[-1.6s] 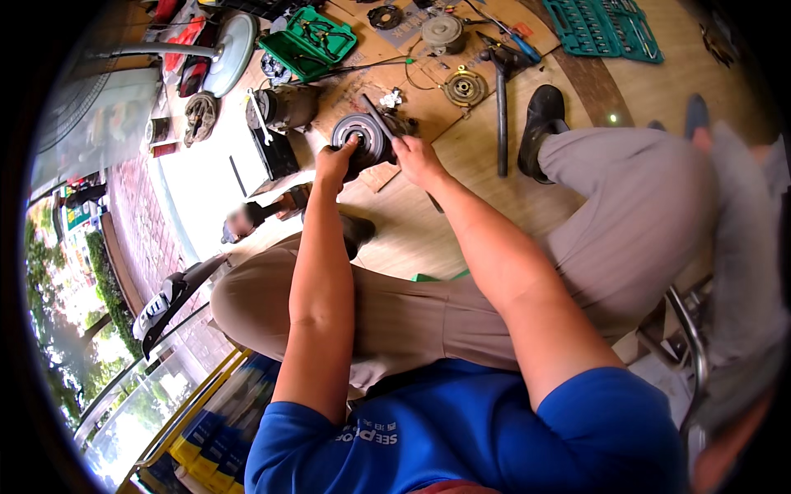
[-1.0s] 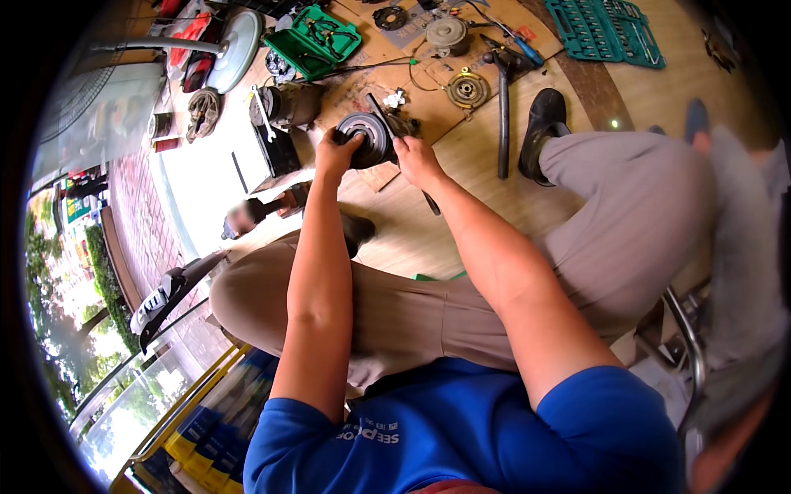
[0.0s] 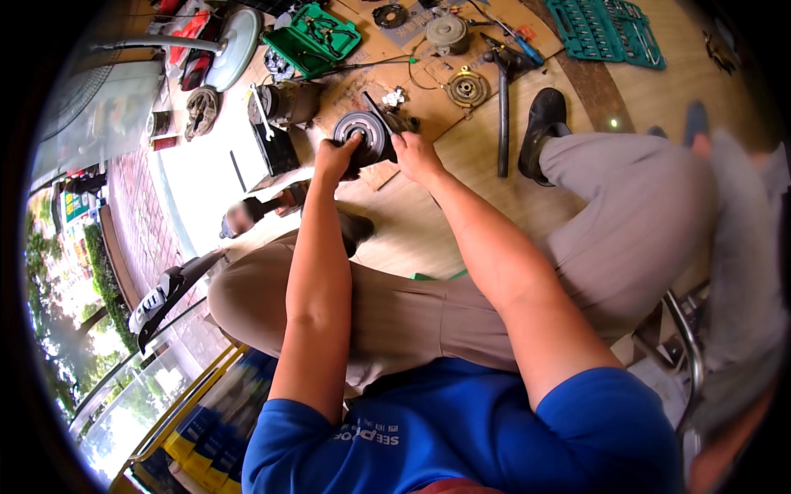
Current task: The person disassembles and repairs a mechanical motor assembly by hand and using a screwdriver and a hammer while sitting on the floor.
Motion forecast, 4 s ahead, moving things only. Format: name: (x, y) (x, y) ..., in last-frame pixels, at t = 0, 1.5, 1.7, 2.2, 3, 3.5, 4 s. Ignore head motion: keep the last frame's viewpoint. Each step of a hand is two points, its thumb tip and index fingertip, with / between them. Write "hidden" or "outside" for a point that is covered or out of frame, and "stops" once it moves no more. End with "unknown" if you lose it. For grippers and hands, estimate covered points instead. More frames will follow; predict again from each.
flat steel chisel bar: (398, 143) (402, 148) (418, 143) (400, 151) (407, 143) (400, 138) (390, 144)
left hand: (360, 133)/(351, 152) (357, 135)/(336, 138) (359, 139)/(337, 146) (359, 136)/(341, 151) (355, 135)/(335, 137) (352, 140)/(336, 142) (349, 144)/(335, 148)
right hand: (392, 135)/(399, 145) (395, 132)/(397, 150) (409, 125)/(408, 137) (390, 134)/(394, 145) (399, 130)/(401, 141) (400, 130)/(401, 144) (391, 136)/(391, 149)

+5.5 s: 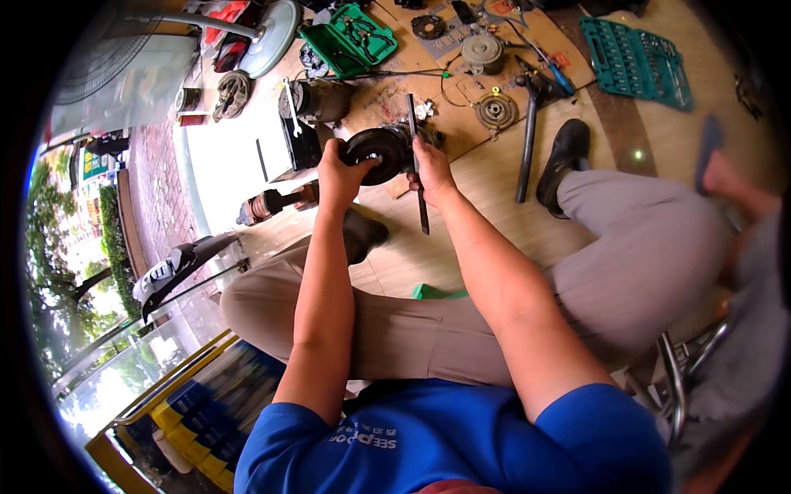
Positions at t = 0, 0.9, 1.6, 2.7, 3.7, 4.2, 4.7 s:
black round pulley: (374, 156) (317, 183) (419, 110) (491, 139) (504, 151) stops
flat steel chisel bar: (418, 163) (285, 253) (321, 189) (479, 170) (500, 171) (504, 170) (470, 183)
left hand: (372, 159)/(351, 150) (304, 195)/(277, 206) (377, 179)/(371, 150) (242, 193)/(227, 159) (253, 193)/(238, 162) (220, 204)/(198, 166) (262, 187)/(245, 149)
right hand: (417, 135)/(412, 155) (354, 123)/(332, 146) (446, 78)/(443, 79) (509, 132)/(513, 138) (521, 147)/(523, 151) (534, 150)/(544, 148) (504, 163)/(511, 156)

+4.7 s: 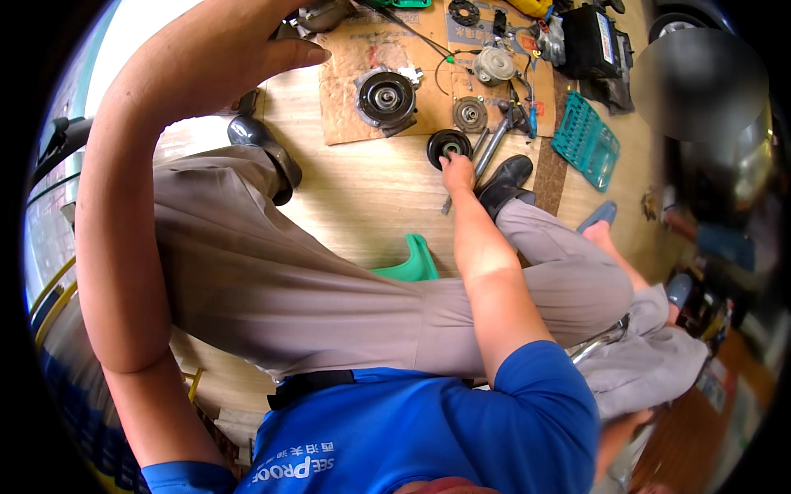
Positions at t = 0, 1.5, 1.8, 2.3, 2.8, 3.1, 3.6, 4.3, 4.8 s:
left hand: (331, 59)/outside (311, 60)/(308, 14) (301, 64)/(296, 24) (297, 66)/(295, 19) (316, 58)/(303, 28) (310, 58)/(298, 27) (304, 62)/(285, 36) (303, 65)/(287, 37) (293, 65)/(271, 46)
right hand: (441, 158)/(448, 155) (442, 158)/(450, 153) (444, 158)/(452, 152) (444, 158)/(451, 151) (426, 100)/(438, 90) (417, 102)/(424, 96) (415, 96)/(418, 97) (410, 96)/(416, 91) (414, 96)/(419, 88)

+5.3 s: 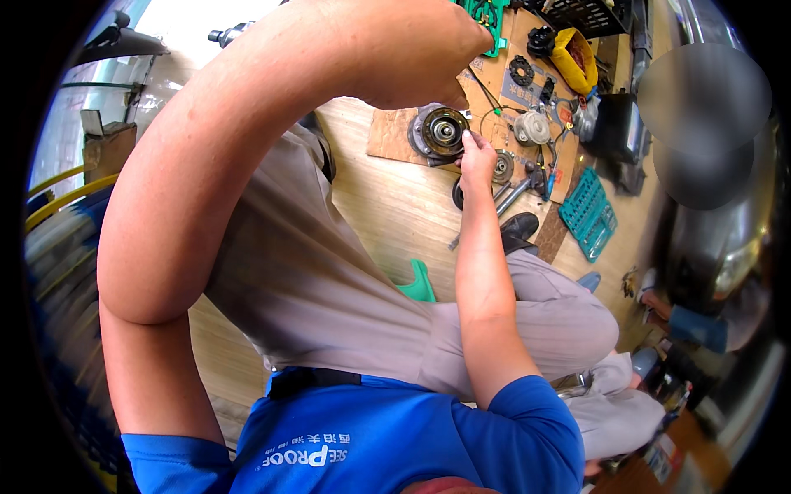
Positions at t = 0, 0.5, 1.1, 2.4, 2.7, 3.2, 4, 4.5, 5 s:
left hand: (465, 95)/(446, 61) (456, 99)/(457, 62) (450, 98)/(462, 56) (447, 89)/(474, 50) (442, 90)/(472, 49) (439, 96)/(465, 53) (428, 85)/(457, 51) (427, 87)/(457, 50) (443, 94)/(458, 56)
right hand: (466, 131)/(465, 133) (463, 124)/(463, 133) (461, 125)/(461, 132) (460, 136)/(462, 135) (459, 131)/(460, 134) (454, 126)/(455, 134) (465, 137)/(457, 142) (458, 169)/(455, 171) (457, 167)/(454, 170)

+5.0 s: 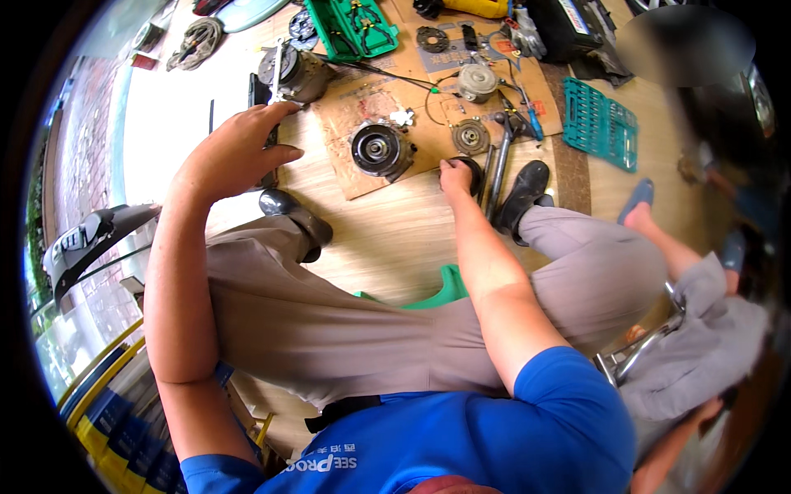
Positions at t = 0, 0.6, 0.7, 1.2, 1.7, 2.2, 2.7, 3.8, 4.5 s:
left hand: (294, 150)/(292, 108) (291, 149)/(294, 106) (284, 151)/(288, 108) (279, 155)/(279, 118) (290, 150)/(289, 113) (292, 154)/(289, 115) (286, 150)/(285, 102) (267, 154)/(268, 103) (274, 157)/(275, 108)
right hand: (440, 160)/(441, 164) (439, 154)/(438, 157) (435, 154)/(434, 157) (420, 148)/(422, 152) (414, 142)/(414, 145) (418, 143)/(416, 145) (400, 141)/(409, 133) (404, 152)/(405, 125) (401, 144)/(400, 129)

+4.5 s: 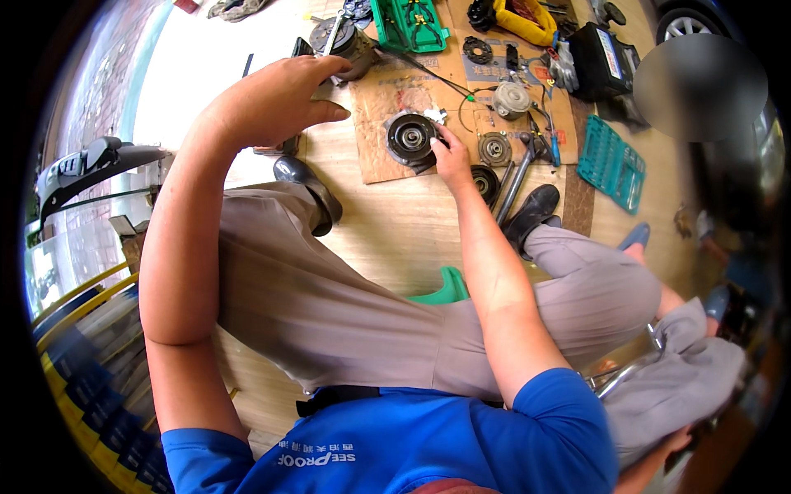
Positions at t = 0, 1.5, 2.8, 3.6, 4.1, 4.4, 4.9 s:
blue-handled screwdriver: (555, 144) (555, 144) (555, 144) (555, 144) (555, 144) (555, 147) (582, 100)
right hand: (433, 140)/(433, 126) (434, 135)/(446, 136) (448, 179)/(445, 180) (520, 148)/(519, 146) (551, 166)/(555, 166) (549, 166)/(554, 162) (586, 105)/(587, 105)

